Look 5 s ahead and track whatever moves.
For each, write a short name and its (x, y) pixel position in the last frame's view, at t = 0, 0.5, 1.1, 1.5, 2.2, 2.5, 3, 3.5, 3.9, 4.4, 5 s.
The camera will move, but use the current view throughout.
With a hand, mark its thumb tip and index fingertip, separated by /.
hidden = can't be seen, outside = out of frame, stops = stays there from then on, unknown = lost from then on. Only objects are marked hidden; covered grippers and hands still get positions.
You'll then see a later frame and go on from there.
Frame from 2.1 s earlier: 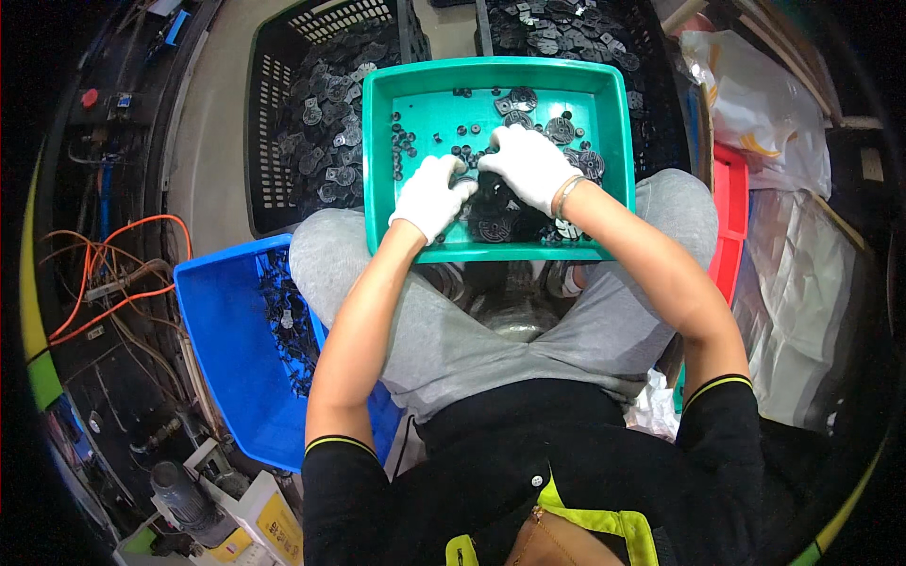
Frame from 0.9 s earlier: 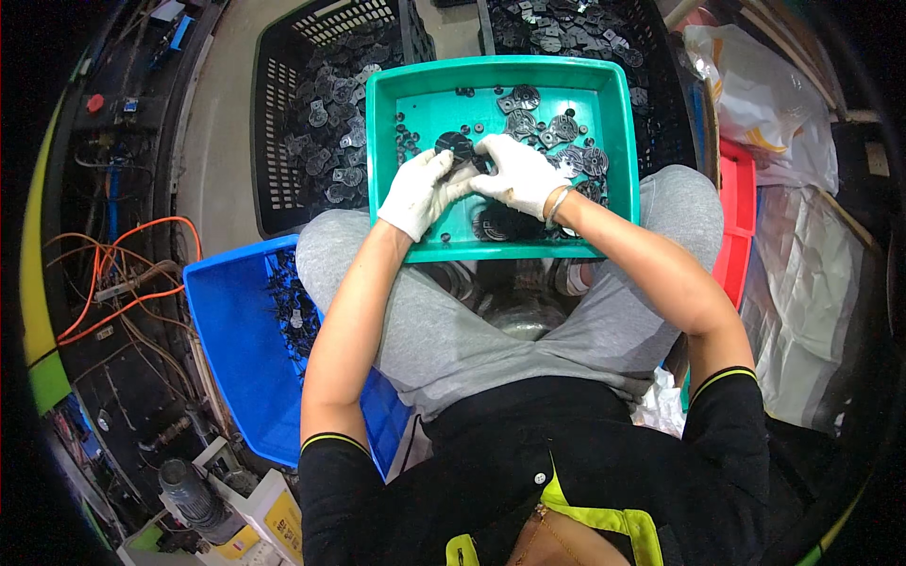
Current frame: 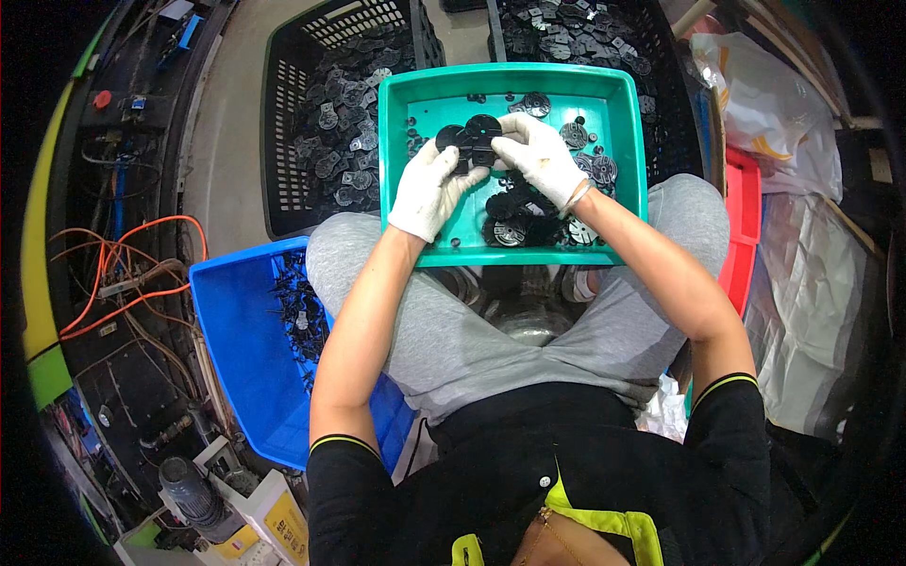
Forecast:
black plastic disc with tab: (453, 141) (464, 142) (465, 132) (461, 133) (383, 113) hidden hidden hidden hidden hidden hidden
black plastic disc with tab: (483, 134) (481, 133) (479, 123) (534, 63) hidden hidden hidden hidden hidden hidden hidden
black plastic disc with tab: hidden hidden hidden hidden hidden hidden hidden (480, 176) (475, 181) (452, 151) (440, 154)
left hand: (457, 148)/(469, 129) (460, 145)/(476, 127) (464, 147)/(471, 124) (464, 153)/(445, 116) (398, 128)/(371, 113) (386, 128)/(367, 115) (485, 180)/(482, 140) (481, 193)/(475, 159) (478, 195)/(473, 168) (469, 156)/(461, 132) (453, 137)/(468, 131)
right hand: (497, 144)/(492, 131) (493, 142)/(491, 132) (480, 151)/(486, 140) (537, 78)/(540, 69) (554, 94)/(550, 81) (540, 120)/(528, 104) (517, 154)/(489, 127) (503, 166)/(487, 153) (502, 140)/(502, 135) (501, 125)/(488, 125) (478, 152)/(477, 152)

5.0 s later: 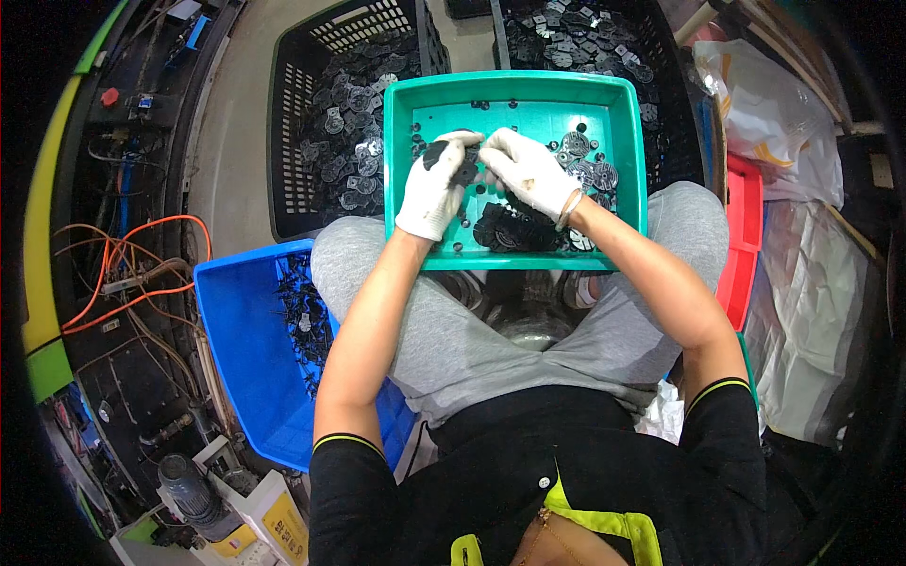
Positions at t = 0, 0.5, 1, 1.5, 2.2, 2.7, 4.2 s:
black plastic disc with tab: (488, 123) (484, 128) (465, 138) (485, 147) hidden hidden hidden
left hand: (457, 143)/(473, 138) (450, 142)/(466, 131) (466, 151)/(469, 141) (468, 157)/(471, 141) (296, 140)/(356, 120) (500, 192)/(489, 170) (481, 154)/(479, 143)
right hand: (482, 158)/(481, 159) (495, 143)/(490, 132) (485, 155)/(487, 138) (491, 158)/(494, 142) (549, 164)/(542, 144) (533, 194)/(535, 172) (493, 154)/(497, 168)

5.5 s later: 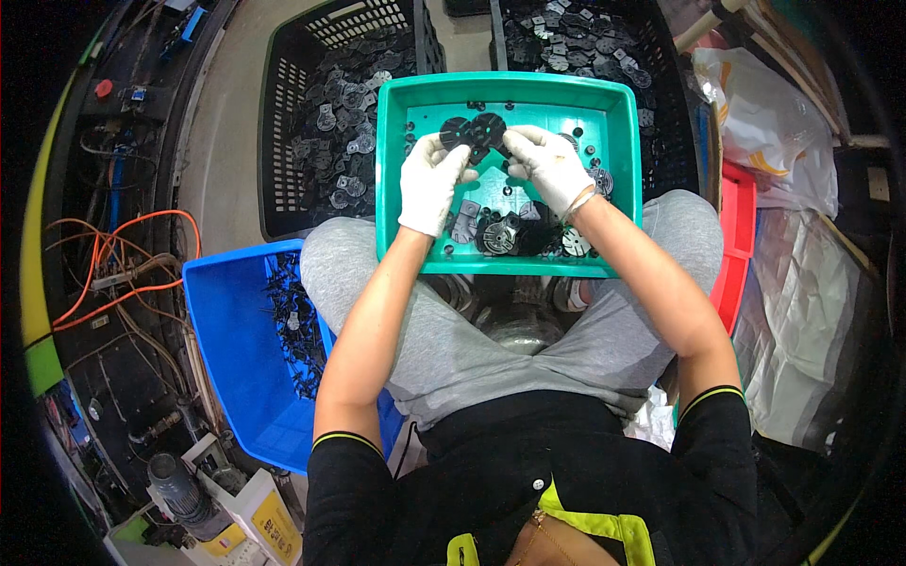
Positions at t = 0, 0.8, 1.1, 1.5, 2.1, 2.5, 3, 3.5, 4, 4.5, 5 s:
black plastic disc with tab: (456, 136) (475, 136) (453, 130) hidden hidden hidden hidden hidden hidden hidden hidden
black plastic disc with tab: (487, 133) (480, 129) (455, 125) hidden hidden hidden hidden hidden hidden hidden hidden
black plastic disc with tab: hidden hidden hidden hidden hidden (445, 147) (443, 142) (446, 139) (460, 152) (455, 149) (464, 158)
black plastic disc with tab: hidden hidden hidden hidden hidden hidden (470, 144) (472, 130) (470, 144) (484, 119) (522, 80)
left hand: (466, 149)/(460, 138) (484, 156)/(472, 134) (448, 141)/(440, 130) (351, 132)/(345, 128) (484, 161)/(477, 141) (413, 127)/(459, 131) (469, 150)/(467, 128) (472, 153)/(467, 121) (482, 165)/(489, 124) (478, 157)/(477, 129) (483, 159)/(483, 134)
right hand: (507, 138)/(501, 137) (495, 150)/(494, 148) (514, 146)/(515, 140) (551, 158)/(553, 138) (539, 162)/(536, 148) (535, 172)/(535, 157) (498, 152)/(492, 137) (495, 153)/(488, 153) (491, 158)/(491, 142) (499, 138)/(504, 127) (537, 99)/(541, 87)

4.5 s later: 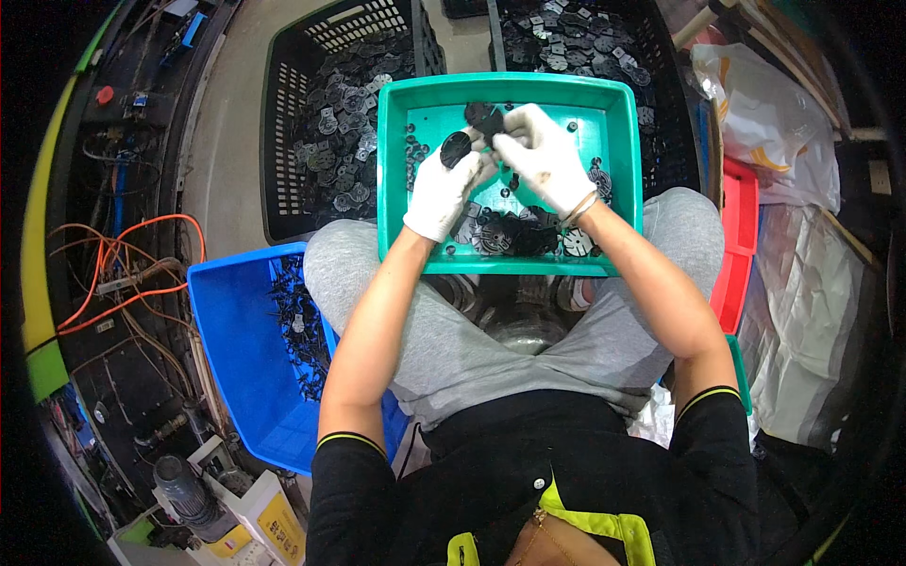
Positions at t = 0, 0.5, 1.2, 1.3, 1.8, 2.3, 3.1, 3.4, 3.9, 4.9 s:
black plastic disc with tab: (456, 149) (466, 158) (319, 123) hidden hidden hidden hidden hidden hidden hidden
black plastic disc with tab: (484, 119) (522, 79) hidden hidden hidden hidden hidden hidden hidden hidden
black plastic disc with tab: hidden hidden hidden hidden hidden hidden (455, 84) (475, 109) (465, 123) (465, 125)
black plastic disc with tab: hidden hidden hidden hidden hidden (495, 203) (517, 76) (480, 105) (484, 104) (470, 123)
left hand: (480, 157)/(478, 128) (484, 159)/(484, 133) (338, 114)/(350, 115) (331, 116)/(335, 123) (465, 234)/(472, 210) (462, 216)/(462, 202) (458, 107)/(443, 80) (469, 125)/(466, 103) (478, 122)/(481, 100) (498, 133)/(468, 93)
right hand: (500, 137)/(505, 126) (536, 98)/(540, 85) (610, 65)/(602, 61) (573, 85)/(569, 79) (509, 256)/(497, 227) (506, 214)/(501, 192) (525, 94)/(513, 88) (496, 125)/(498, 115) (488, 139)/(496, 120) (503, 143)/(489, 117)

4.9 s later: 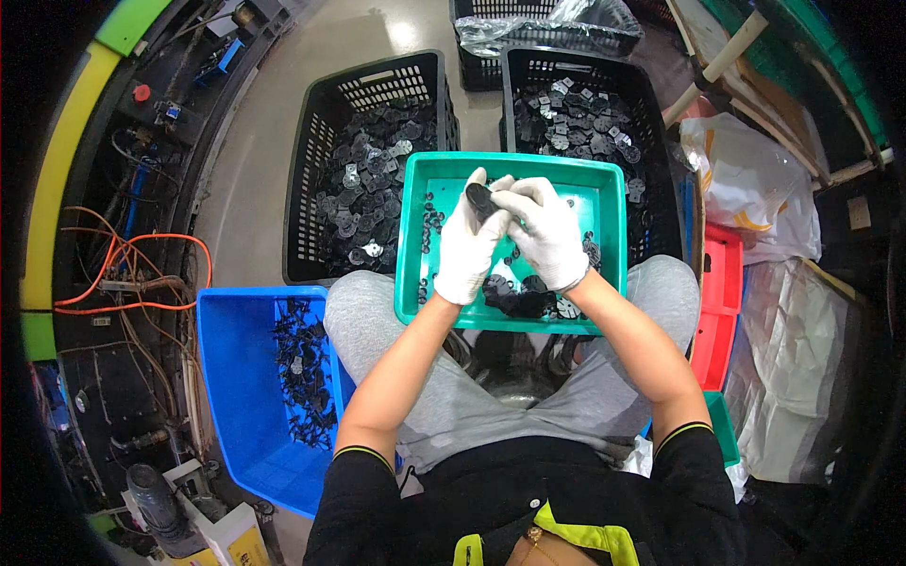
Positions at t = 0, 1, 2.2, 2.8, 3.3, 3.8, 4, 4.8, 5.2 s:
black plastic disc with tab: (478, 201) (449, 184) hidden hidden hidden hidden hidden hidden hidden
black plastic disc with tab: (483, 200) (453, 178) hidden hidden hidden hidden hidden hidden hidden
black plastic disc with tab: hidden hidden (493, 233) (499, 205) hidden hidden hidden hidden hidden
black plastic disc with tab: hidden hidden hidden hidden hidden (486, 231) (473, 216) (542, 133) hidden
left hand: (506, 209)/(483, 172) (449, 195)/(442, 184) (496, 244)/(496, 226) (488, 221)/(482, 203) (401, 185)/(396, 177) (483, 218)/(490, 208) (478, 219)/(477, 195) (480, 215)/(470, 193) (520, 309)/(520, 264)
right hand: (509, 218)/(499, 195) (516, 205)/(515, 186) (504, 235)/(506, 237) (511, 206)/(502, 204) (506, 303)/(494, 287) (504, 234)/(498, 222) (504, 221)/(503, 211) (553, 165)/(548, 156) (566, 250)/(566, 244)

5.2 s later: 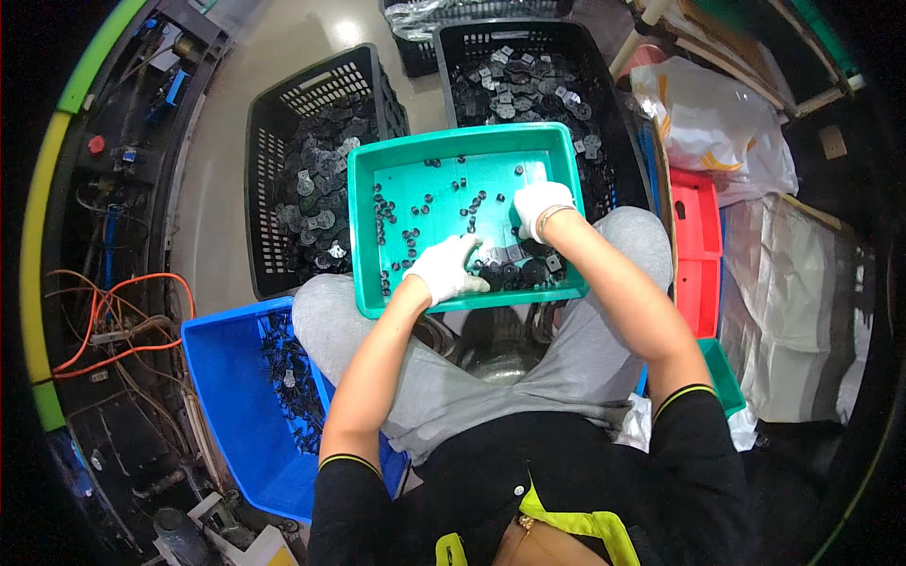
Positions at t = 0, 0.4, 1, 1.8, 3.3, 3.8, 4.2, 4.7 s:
black plastic disc with tab: hidden hidden (453, 217) (436, 189) (437, 198) (432, 181) (436, 169) hidden
black plastic disc with tab: hidden (495, 245) (471, 186) (466, 184) (335, 108) hidden hidden hidden
left hand: (486, 286)/(480, 240) (488, 281)/(475, 250) (449, 223)/(443, 218) (431, 197)/(445, 191) (439, 205)/(430, 178) (426, 191)/(409, 163) (427, 189)/(411, 164) (475, 264)/(466, 236)
right hand: (525, 219)/(524, 213) (513, 271)/(507, 242) (473, 200)/(472, 182) (460, 201)/(462, 185) (362, 105)/(363, 111) (454, 184)/(454, 192) (461, 169)/(459, 165) (489, 239)/(490, 226)

